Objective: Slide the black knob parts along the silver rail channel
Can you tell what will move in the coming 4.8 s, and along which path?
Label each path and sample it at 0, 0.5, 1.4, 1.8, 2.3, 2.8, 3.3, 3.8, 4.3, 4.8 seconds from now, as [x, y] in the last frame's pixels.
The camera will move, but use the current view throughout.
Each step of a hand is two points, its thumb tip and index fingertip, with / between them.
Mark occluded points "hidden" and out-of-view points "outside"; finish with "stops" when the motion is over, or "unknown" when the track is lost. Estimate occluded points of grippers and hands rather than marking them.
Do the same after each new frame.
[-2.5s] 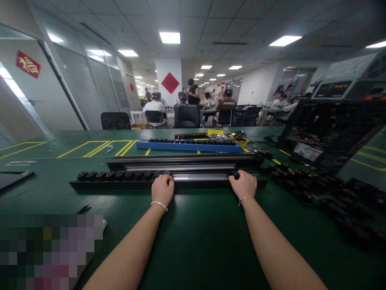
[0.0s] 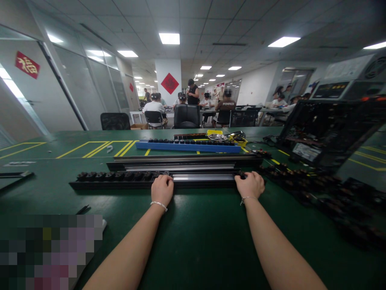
black knob part: [244, 176] [243, 175] [248, 176] [251, 177] [255, 177] [260, 177] [261, 177] [264, 177] [266, 177] [268, 178]
right hand: [239, 177]/[243, 174] [239, 176]/[243, 175] [244, 177]/[248, 175] [245, 177]/[250, 175] [250, 176]/[255, 175] [253, 177]/[258, 175] [255, 177]/[261, 175] [257, 177]/[263, 175] [259, 177]/[264, 175] [262, 177]/[267, 175]

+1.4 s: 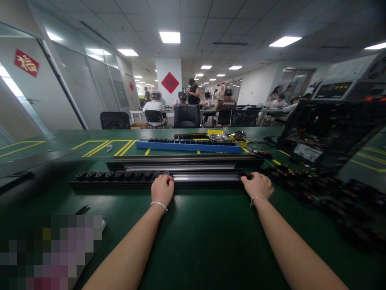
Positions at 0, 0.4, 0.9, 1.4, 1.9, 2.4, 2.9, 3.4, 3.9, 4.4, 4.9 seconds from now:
black knob part: [250, 176] [252, 177] [257, 177] [261, 178] [263, 178] [265, 177] [267, 178] [270, 179] [271, 178] [275, 179] [286, 182]
right hand: [246, 177]/[249, 176] [247, 177]/[251, 176] [252, 177]/[256, 176] [254, 177]/[260, 176] [256, 177]/[262, 175] [259, 177]/[265, 175] [261, 177]/[266, 175] [263, 178]/[268, 176] [265, 178]/[269, 176] [269, 178]/[274, 177] [278, 181]/[283, 180]

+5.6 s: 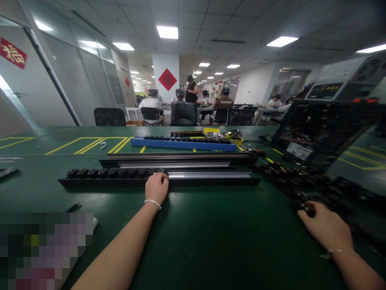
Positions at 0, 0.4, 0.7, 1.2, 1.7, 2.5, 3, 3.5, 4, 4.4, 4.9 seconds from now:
black knob part: [309, 209] [311, 204] [298, 201] hidden hidden hidden hidden hidden hidden hidden hidden
black knob part: [162, 172] [162, 172] [162, 172] [163, 172] [164, 171] [164, 171] [164, 172] [166, 172] [169, 172] stops
left hand: [165, 178]/[168, 179] [164, 178]/[167, 177] [165, 178]/[163, 169] [169, 183]/[166, 171] [169, 183]/[168, 172] [170, 185]/[169, 173] [169, 186]/[169, 173] [171, 186]/[171, 174] [172, 185]/[173, 174] stops
right hand: [298, 209]/[304, 207] [304, 204]/[307, 201] [294, 200]/[294, 195] [240, 175]/[239, 173] [239, 176]/[238, 176] stops

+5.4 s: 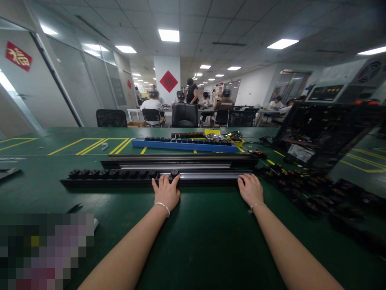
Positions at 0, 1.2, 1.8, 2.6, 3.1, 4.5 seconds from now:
black knob part: [174, 173] [179, 173] [179, 173] [182, 174] [183, 174] [188, 174]
right hand: [240, 178]/[239, 177] [236, 181]/[237, 177] [236, 181]/[237, 177] [236, 181]/[237, 177] [236, 181]/[238, 177] [197, 185]/[192, 177]

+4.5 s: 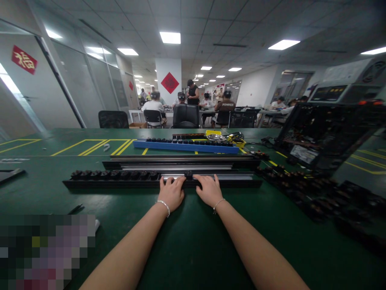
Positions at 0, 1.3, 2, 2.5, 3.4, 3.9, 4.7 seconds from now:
black knob part: [189, 175] [189, 175] [194, 175] [194, 175] [197, 175] stops
right hand: [198, 187]/[193, 178] [199, 186]/[192, 179] [203, 185]/[197, 179] [203, 186]/[197, 179] [202, 184]/[200, 179] [194, 176]/[198, 171] [197, 176]/[200, 172]

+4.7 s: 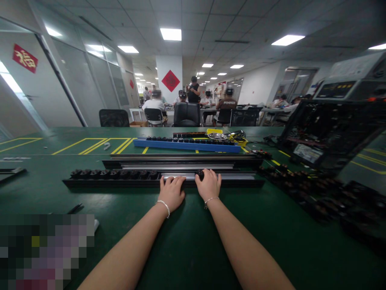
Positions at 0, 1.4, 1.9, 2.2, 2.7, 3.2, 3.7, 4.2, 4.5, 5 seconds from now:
black knob part: [201, 174] [204, 174] [204, 174] [204, 173] [206, 173] [207, 173] [207, 173] [207, 173] [209, 173] [212, 173]
right hand: [198, 175]/[201, 172] [202, 175]/[205, 172] [202, 175]/[204, 174] [202, 175]/[204, 175] [205, 175]/[207, 176] [205, 175]/[207, 176] [203, 174]/[209, 172] [204, 174]/[208, 173] [207, 174]/[209, 174] [210, 174]/[212, 172]

